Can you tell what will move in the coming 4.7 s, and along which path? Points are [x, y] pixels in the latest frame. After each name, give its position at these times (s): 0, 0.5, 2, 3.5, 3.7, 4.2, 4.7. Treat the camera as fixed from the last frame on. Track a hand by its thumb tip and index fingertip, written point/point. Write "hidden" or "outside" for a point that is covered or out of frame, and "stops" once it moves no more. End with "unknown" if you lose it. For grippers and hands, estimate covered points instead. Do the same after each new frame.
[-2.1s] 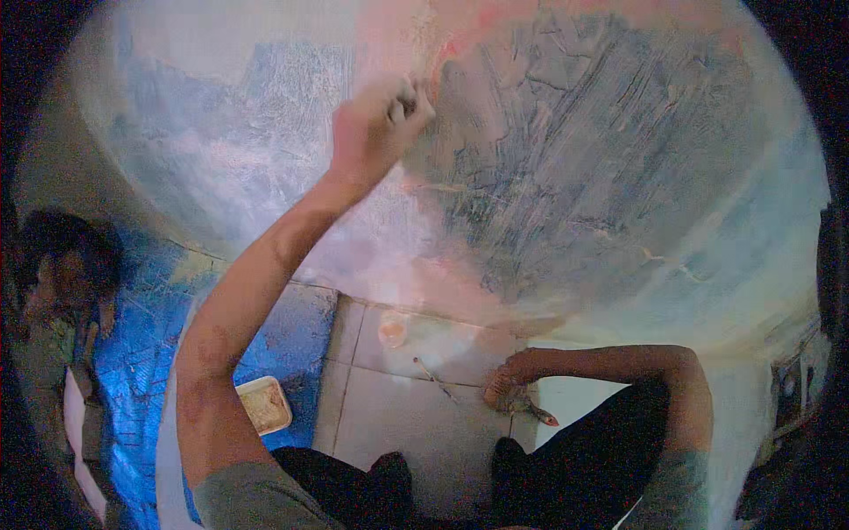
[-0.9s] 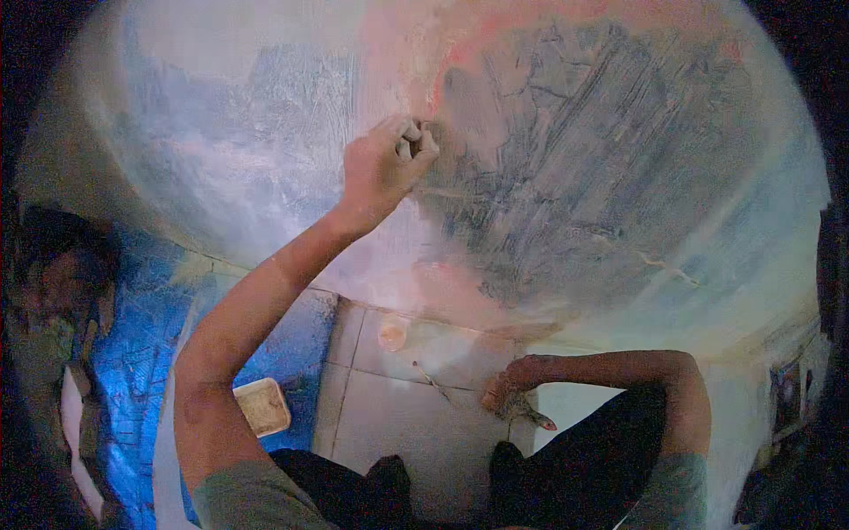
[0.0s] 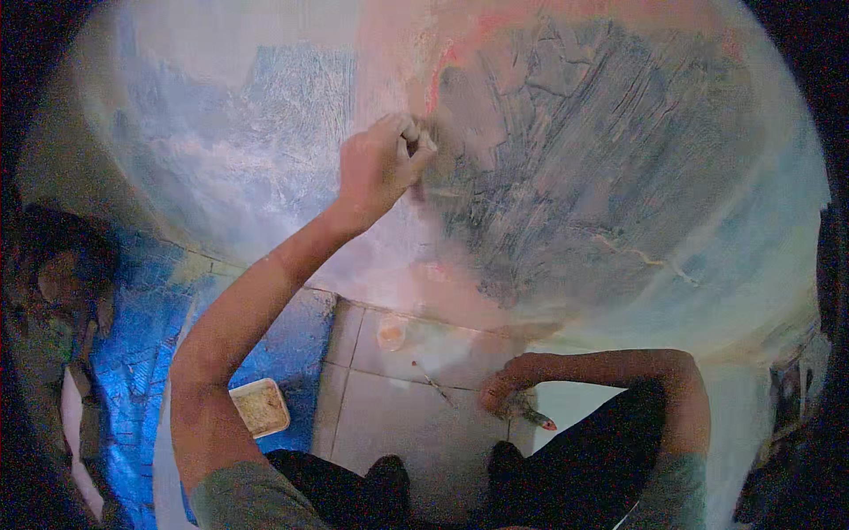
left hand: [425, 131]/[407, 137] [415, 109]/[396, 117] [407, 78]/[389, 75] [406, 272]/[389, 261] [373, 290]/[359, 273] [366, 336]/[385, 303] [416, 349]/[443, 322]
right hand: [496, 397]/[499, 396] [500, 405]/[495, 403] [499, 410]/[500, 415] [495, 359]/[497, 346] [513, 397]/[509, 387] [520, 381]/[515, 371] [501, 373]/[497, 367]

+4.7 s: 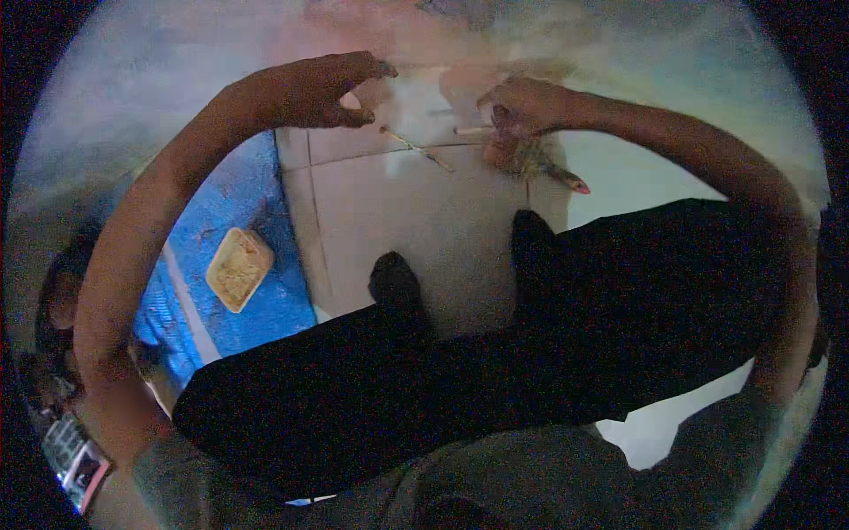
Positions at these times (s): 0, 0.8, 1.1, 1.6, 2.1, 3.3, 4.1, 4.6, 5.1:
small cup of peach paint: [356, 98] [356, 98] [356, 98] [339, 107] hidden [372, 153] [364, 163] [361, 168] [369, 169]
slim paint-covered paintbrush: [478, 130] [404, 150] [400, 135] hidden hidden [390, 153] [385, 145] [385, 148] [388, 163]
left hand: [357, 120]/[386, 72] [381, 161]/[382, 150] [348, 151]/[354, 123] [340, 129]/[333, 85] [390, 156]/[385, 98] [380, 166]/[361, 113] [374, 187]/[357, 136] [373, 191]/[356, 137] [376, 193]/[365, 138]
right hand: [500, 125]/[494, 117] [430, 166]/[432, 157] [434, 148]/[435, 135] [449, 99]/[455, 87] [417, 105]/[415, 93] [402, 145]/[411, 131] [421, 135]/[394, 132] [415, 145]/[382, 144] [409, 157]/[389, 152]

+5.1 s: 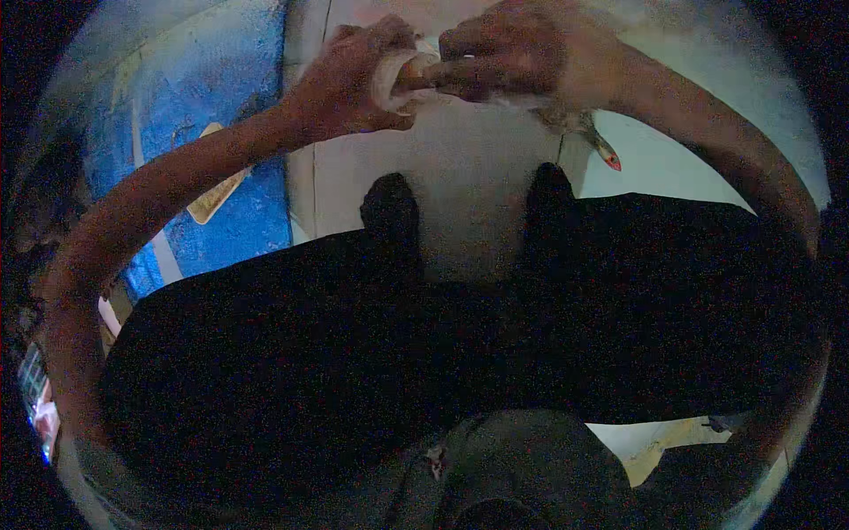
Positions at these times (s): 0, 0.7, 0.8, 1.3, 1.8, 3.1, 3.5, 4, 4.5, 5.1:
small cup of peach paint: [407, 79] [402, 76] [399, 75] [398, 73] [396, 63] [398, 51] [394, 46] [382, 40] [374, 52] [352, 25]
slim paint-covered paintbrush: [440, 77] [432, 87] [433, 73] [441, 77] [439, 62] [436, 52] [436, 51] [412, 50] [421, 30] outside
left hand: [403, 111]/[410, 43] [400, 111]/[404, 44] [401, 109]/[404, 42] [399, 105]/[399, 40] [404, 99]/[396, 36] [394, 101]/[388, 39] [387, 85]/[389, 30] [379, 70]/[390, 15] [380, 84]/[381, 35] [370, 53]/[359, 2]
right hand: [470, 77]/[446, 65] [469, 97]/[452, 86] [473, 85]/[451, 73] [480, 69]/[454, 61] [456, 65]/[436, 46] [466, 46]/[470, 45] [442, 67]/[427, 52] [425, 43]/[407, 27] [435, 38]/[430, 26] outside

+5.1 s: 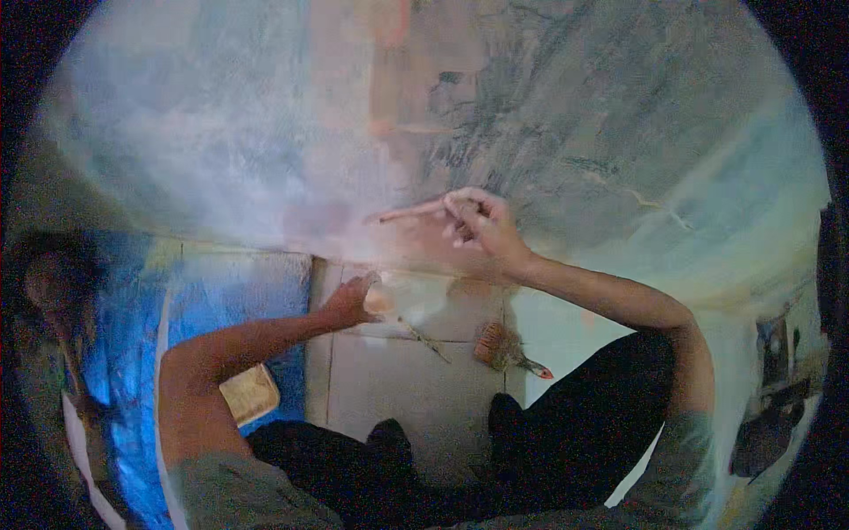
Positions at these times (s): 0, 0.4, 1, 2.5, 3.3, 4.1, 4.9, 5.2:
small cup of peach paint: [379, 299] [374, 314] [362, 326] hidden hidden hidden hidden hidden
slim paint-covered paintbrush: [422, 209] [442, 136] [474, 61] [556, 73] [590, 123] [628, 93] [612, 90] [595, 31]
left hand: [381, 319]/[374, 276] [373, 329]/[383, 289] [529, 281]/[531, 270] [477, 359]/[490, 358] [483, 360]/[496, 357] [472, 366]/[494, 360] [482, 364]/[494, 357] [481, 364]/[497, 361]
right hand: [449, 209]/[443, 210] [466, 152]/[471, 137] [508, 90]/[494, 62] [573, 119]/[566, 71] [622, 132]/[610, 85] [615, 137]/[608, 92] [612, 104]/[609, 84] [602, 54]/[601, 40]

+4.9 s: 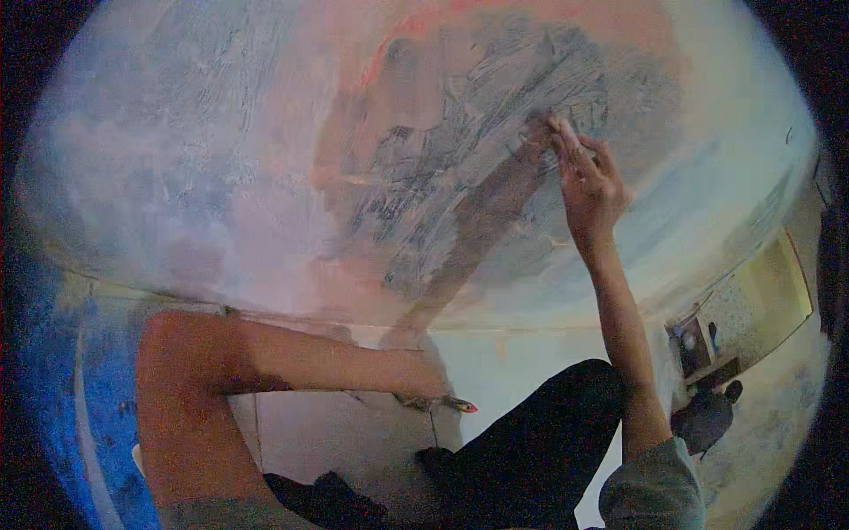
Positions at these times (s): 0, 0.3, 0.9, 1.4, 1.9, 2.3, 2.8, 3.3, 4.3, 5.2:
slim paint-covered paintbrush: [565, 136] [567, 86] [539, 125] [580, 114] [567, 122] [546, 156] [507, 178] [549, 145] [531, 123] [502, 26]
left hand: [427, 402]/[436, 395] [428, 403]/[442, 397] [416, 403]/[447, 396] [413, 402]/[453, 396] [425, 399]/[466, 406] [427, 399]/[452, 398] [420, 406]/[442, 396] [414, 404]/[437, 400] [422, 403]/[463, 405] [425, 413]/[452, 398]
right hand: [563, 148]/[564, 131] [568, 106]/[571, 94] [539, 144]/[544, 133] [567, 141]/[572, 134] [555, 147]/[559, 134] [544, 168]/[543, 159] [523, 179]/[525, 176] [537, 173]/[539, 176] [534, 142]/[537, 131] [493, 80]/[491, 60]

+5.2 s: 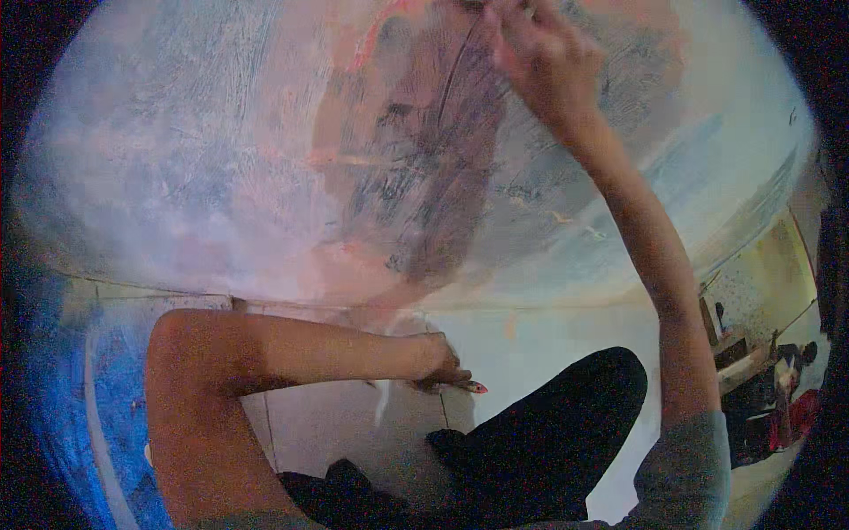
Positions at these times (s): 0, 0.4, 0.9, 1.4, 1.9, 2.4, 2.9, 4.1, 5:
slim paint-covered paintbrush: [488, 7] [445, 27] [382, 143] [367, 117] [385, 34] [378, 59] [364, 81] [383, 68] [430, 24]
left hand: [433, 393]/[460, 377] [430, 386]/[457, 378] [424, 387]/[445, 377] [431, 387]/[443, 380] [429, 383]/[437, 378] [433, 385]/[440, 377] [430, 384]/[436, 377] [442, 385]/[448, 374] [432, 388]/[446, 378]
right hand: [483, 59]/[480, 40] [440, 104]/[422, 83] [405, 126]/[391, 111] [389, 118]/[377, 105] [402, 81]/[396, 65] [397, 77]/[386, 63] [392, 79]/[383, 65] [413, 59]/[404, 42] [444, 50]/[440, 35]

